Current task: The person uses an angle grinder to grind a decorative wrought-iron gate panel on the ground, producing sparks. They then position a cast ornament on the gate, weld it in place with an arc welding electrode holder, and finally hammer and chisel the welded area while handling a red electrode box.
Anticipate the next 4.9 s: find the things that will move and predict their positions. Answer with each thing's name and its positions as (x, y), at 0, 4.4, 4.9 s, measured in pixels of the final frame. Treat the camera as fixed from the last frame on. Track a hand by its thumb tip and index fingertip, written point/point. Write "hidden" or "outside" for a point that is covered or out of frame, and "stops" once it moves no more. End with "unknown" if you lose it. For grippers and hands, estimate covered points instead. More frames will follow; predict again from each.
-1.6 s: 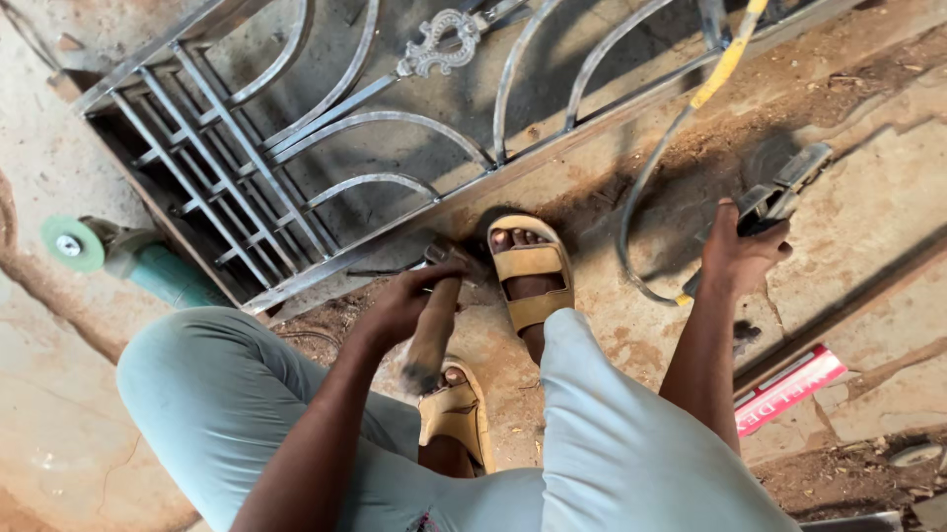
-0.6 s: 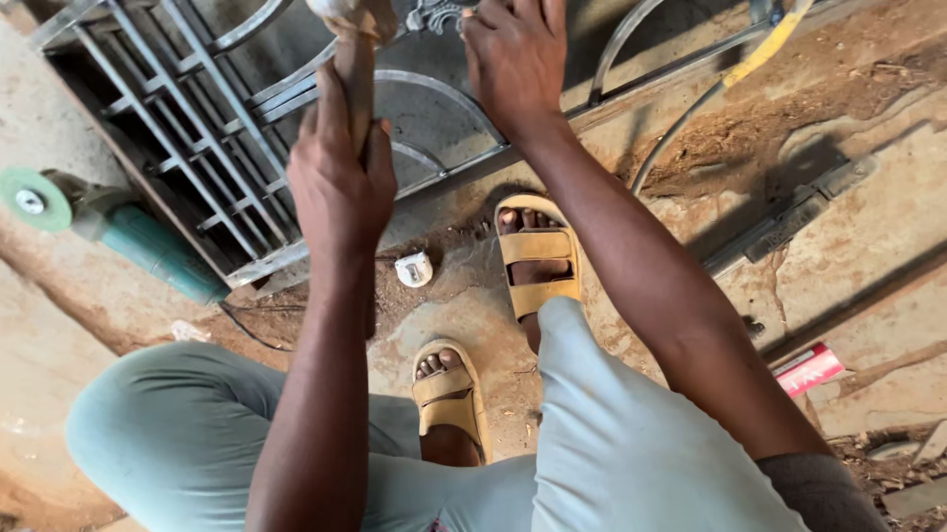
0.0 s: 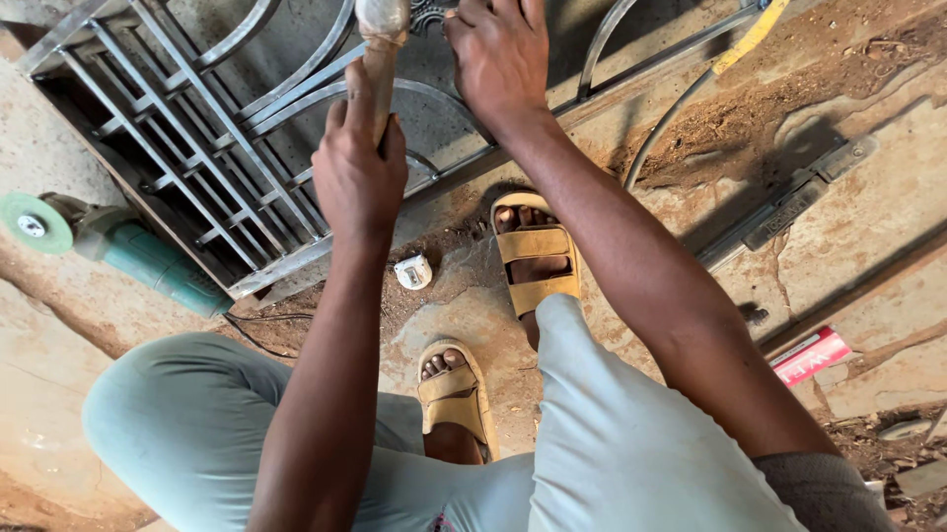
wooden-handled hammer: (376, 77) (487, 136) (468, 143)
left hand: (390, 116)/(344, 51) (495, 112)/(469, 130) (476, 118)/(449, 126)

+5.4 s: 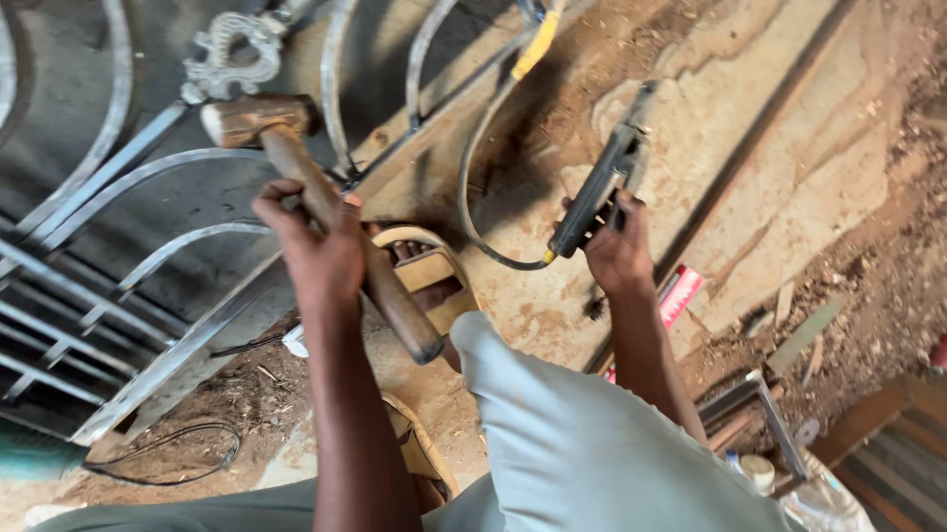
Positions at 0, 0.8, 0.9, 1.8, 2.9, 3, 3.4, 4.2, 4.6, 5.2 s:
wooden-handled hammer: (318, 199) (310, 194) (308, 193) (319, 198) (289, 186) (289, 194) (292, 186) (294, 190) (280, 189) (300, 195)
welding electrode holder with cable: (607, 174) (720, 118) (722, 118) (713, 101) (631, 183) (641, 181) (682, 187) stops
red electrode box: (670, 303) (670, 303) (670, 303) (670, 303) (670, 303) (670, 303) (642, 338) (673, 329) (655, 327) (670, 324)
left hand: (348, 202)/(298, 188) (340, 197)/(287, 181) (339, 197)/(287, 182) (349, 193)/(286, 180) (317, 202)/(260, 175) (312, 202)/(251, 174) (330, 197)/(266, 160) (315, 191)/(263, 151) (307, 180)/(251, 140) (320, 198)/(280, 154)
right hand: (626, 193)/(599, 184) (689, 149)/(735, 147) (690, 148)/(730, 147) (729, 104)/(716, 112) (575, 189)/(623, 188) (602, 201)/(647, 200) (621, 309)/(659, 307) (707, 310)/(692, 314) (590, 364)/(605, 338) (575, 347)/(573, 336)

